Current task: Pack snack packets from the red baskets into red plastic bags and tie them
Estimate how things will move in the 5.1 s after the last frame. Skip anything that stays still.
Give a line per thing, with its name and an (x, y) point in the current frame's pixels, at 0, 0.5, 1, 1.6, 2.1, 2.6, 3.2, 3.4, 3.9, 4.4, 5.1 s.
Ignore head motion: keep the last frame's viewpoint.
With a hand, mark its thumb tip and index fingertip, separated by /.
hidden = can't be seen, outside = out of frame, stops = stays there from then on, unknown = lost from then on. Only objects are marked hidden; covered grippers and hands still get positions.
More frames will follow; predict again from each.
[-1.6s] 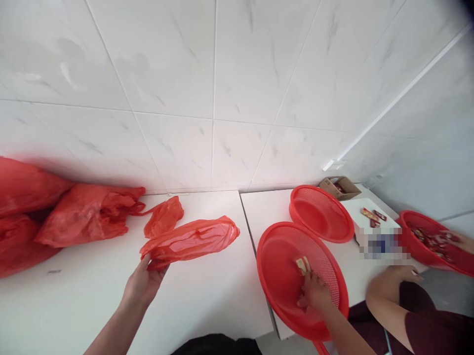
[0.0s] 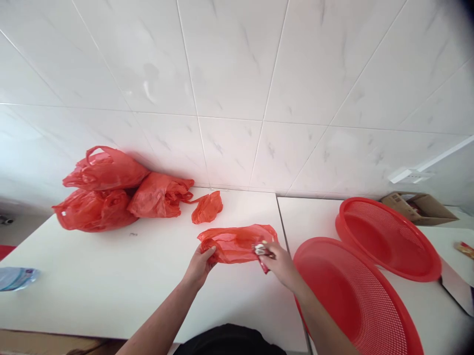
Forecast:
red plastic bag: (236, 244) (232, 243) (232, 242) (228, 234) (237, 264) (236, 250) (239, 257) (239, 258) (235, 255) (238, 254) (177, 258)
bunch of snack packets: (261, 253) (232, 243) (232, 244) hidden hidden hidden hidden hidden hidden hidden hidden
left hand: (217, 246)/(215, 242) (214, 245)/(212, 241) (209, 248)/(201, 241) (201, 226)/(202, 224) (233, 239)/(235, 233) (229, 240)/(228, 243) (229, 244)/(229, 247) (229, 248)/(229, 250) (203, 262)/(204, 264) (236, 269)/(240, 242) (164, 267)/(169, 261)
right hand: (262, 254)/(258, 249) (242, 242)/(239, 229) (258, 232)/(266, 223) (257, 217)/(255, 223) (233, 233)/(240, 247) (238, 235)/(241, 244) (244, 242)/(239, 236) (241, 241)/(234, 235) (261, 244)/(257, 238) (260, 272)/(257, 268) (258, 298)/(259, 301)

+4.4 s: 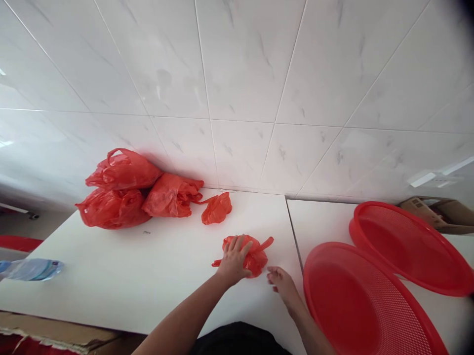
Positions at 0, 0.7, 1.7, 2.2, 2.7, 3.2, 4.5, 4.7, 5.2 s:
red plastic bag: (248, 255) (189, 257) (134, 254) stops
red plastic bag: (216, 208) (216, 208) (216, 208) (241, 242) (230, 253) (232, 281) (246, 248) (245, 248) (244, 253)
left hand: (246, 270)/(250, 244) (176, 265)/(181, 260) (209, 233)/(212, 225) (232, 245)/(232, 244) (217, 258)/(211, 254) (226, 254)/(226, 258) (216, 251)/(216, 249) (206, 239)/(207, 241) (203, 243)/(203, 246)
right hand: (270, 275)/(267, 270) (268, 301)/(269, 304) (266, 304)/(267, 306) (260, 279)/(262, 274) (276, 265)/(275, 267) (255, 271)/(251, 275) (278, 250)/(276, 246) (280, 254)/(277, 253) (276, 250)/(277, 252)

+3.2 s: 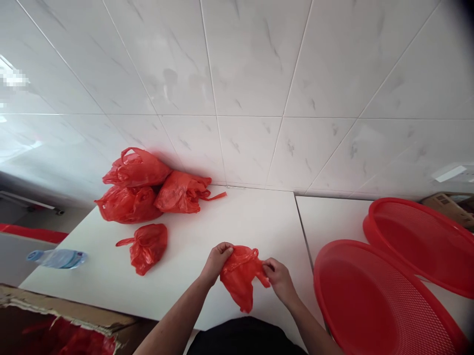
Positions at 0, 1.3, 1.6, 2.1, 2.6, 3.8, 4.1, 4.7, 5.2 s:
red plastic bag: (241, 274) (255, 243) (253, 243) (252, 248) (255, 251) (253, 262) stops
left hand: (235, 248)/(235, 252) (225, 245)/(225, 243) (215, 234)/(216, 235) (212, 237)/(212, 240) (215, 231)/(219, 232) unknown
right hand: (263, 266)/(260, 269) (287, 246)/(285, 242) (289, 250)/(286, 249) (285, 246)/(286, 248) (295, 242)/(288, 248) (262, 261)/(264, 269) (275, 244)/(271, 246) (264, 264)/(261, 249) (265, 259)/(258, 248)

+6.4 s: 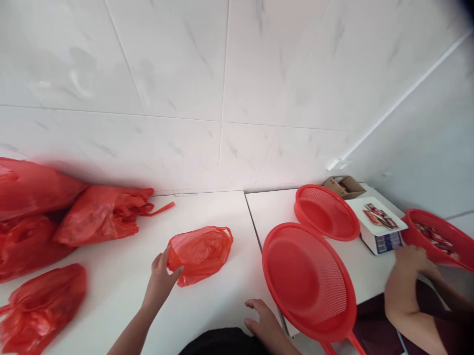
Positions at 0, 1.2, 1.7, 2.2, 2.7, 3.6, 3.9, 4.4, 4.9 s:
red plastic bag: (41, 310) (41, 310) (41, 310) (41, 310) (84, 294) (157, 314) (161, 318) (166, 321) (142, 324)
red plastic bag: (199, 253) (189, 263) (168, 266) stops
left hand: (180, 264)/(168, 248) (179, 256)/(163, 258) (153, 260)/(137, 254) (35, 304)/outside (65, 306)/(74, 298) (135, 315)/(164, 293) (131, 320)/(157, 295) (158, 323)/(169, 287) (127, 321)/(141, 312)
right hand: (249, 322)/(244, 304) (270, 293)/(265, 291) (229, 300)/(229, 301) (214, 309)/(216, 309) (210, 314)/(210, 312) (175, 288)/(190, 262) (174, 292)/(190, 270) (178, 298)/(190, 276) (182, 311)/(183, 300)

